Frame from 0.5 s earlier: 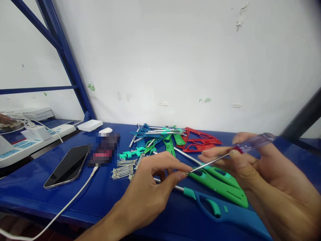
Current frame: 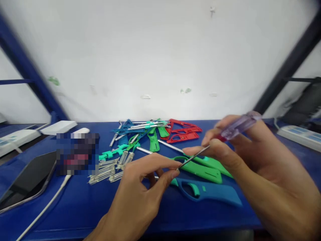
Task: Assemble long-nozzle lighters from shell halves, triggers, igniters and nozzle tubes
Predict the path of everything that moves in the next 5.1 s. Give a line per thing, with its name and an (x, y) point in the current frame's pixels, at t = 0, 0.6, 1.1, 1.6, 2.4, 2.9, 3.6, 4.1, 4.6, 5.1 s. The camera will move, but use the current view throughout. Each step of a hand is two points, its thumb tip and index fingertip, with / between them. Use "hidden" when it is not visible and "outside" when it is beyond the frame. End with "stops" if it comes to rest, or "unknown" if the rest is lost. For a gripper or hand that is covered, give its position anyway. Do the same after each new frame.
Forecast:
screwdriver with clear purple and red handle: (223, 137) (268, 148) (288, 150) (315, 150) (291, 153) (285, 154) (282, 154) (283, 154) (278, 155) (281, 161)
left hand: (177, 169)/(185, 170) (219, 174)/(227, 177) (236, 171)/(242, 179) (247, 165)/(255, 170) (243, 167)/(248, 174) (239, 168)/(248, 176) (233, 168)/(245, 174) (234, 168)/(244, 173) (235, 169)/(244, 176) (238, 169)/(245, 175)
right hand: (210, 141)/(214, 132) (276, 132)/(262, 127) (282, 139)/(278, 137) (311, 137)/(306, 134) (288, 142)/(282, 141) (281, 146)/(277, 144) (278, 144)/(279, 145) (279, 144)/(282, 145) (277, 147)/(274, 145) (287, 156)/(277, 157)

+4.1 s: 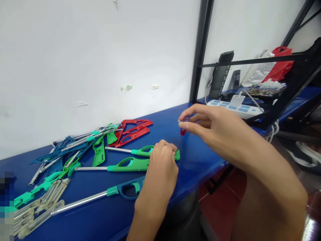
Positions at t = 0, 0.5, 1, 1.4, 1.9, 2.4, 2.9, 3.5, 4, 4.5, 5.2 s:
screwdriver with clear purple and red handle: (183, 132) (180, 134) (179, 139) (178, 133) (178, 135) (178, 136) (179, 136) (180, 139) (179, 137) (179, 137) (174, 135)
left hand: (169, 152)/(178, 153) (170, 152)/(178, 155) (170, 152)/(178, 155) (179, 147)/(180, 152) (175, 148)/(180, 149) (175, 147)/(180, 152) (175, 147)/(181, 150) (177, 147)/(180, 151) (178, 149)/(180, 151) (172, 150)/(178, 152) (163, 163)/(176, 154)
right hand: (180, 124)/(180, 125) (179, 127)/(176, 127) (182, 133)/(175, 137) (170, 124)/(181, 127) (176, 124)/(170, 126) (179, 122)/(170, 121) (179, 122)/(167, 118) (179, 126)/(169, 127) (183, 125)/(167, 125) (173, 125)/(170, 125) (164, 129)/(169, 131)

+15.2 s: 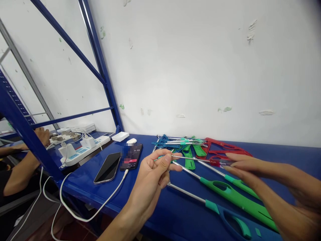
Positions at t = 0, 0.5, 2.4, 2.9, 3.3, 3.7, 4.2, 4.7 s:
screwdriver with clear purple and red handle: hidden hidden (227, 161) (265, 168) (306, 175) outside outside outside
left hand: (176, 153)/(173, 156) (174, 153)/(170, 155) (182, 158)/(182, 161) (265, 190)/(271, 197) (294, 201)/(300, 208) (294, 202)/(300, 211) (301, 215)/(308, 224) (277, 208)/(290, 218)

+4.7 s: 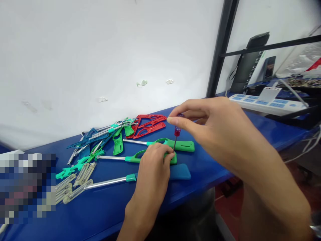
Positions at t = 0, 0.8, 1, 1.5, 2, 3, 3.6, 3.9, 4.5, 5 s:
screwdriver with clear purple and red handle: (177, 133) (178, 137) (177, 137) (173, 139) (170, 137) (174, 137) (175, 141) (172, 141) stops
right hand: (169, 119)/(171, 124) (171, 125)/(172, 131) (171, 123)/(170, 127) (162, 127)/(169, 129) (163, 128)/(160, 122) (169, 125)/(172, 126) (171, 132)/(174, 133) (173, 127)/(164, 129) (172, 129)/(161, 133) (169, 129)/(164, 125)

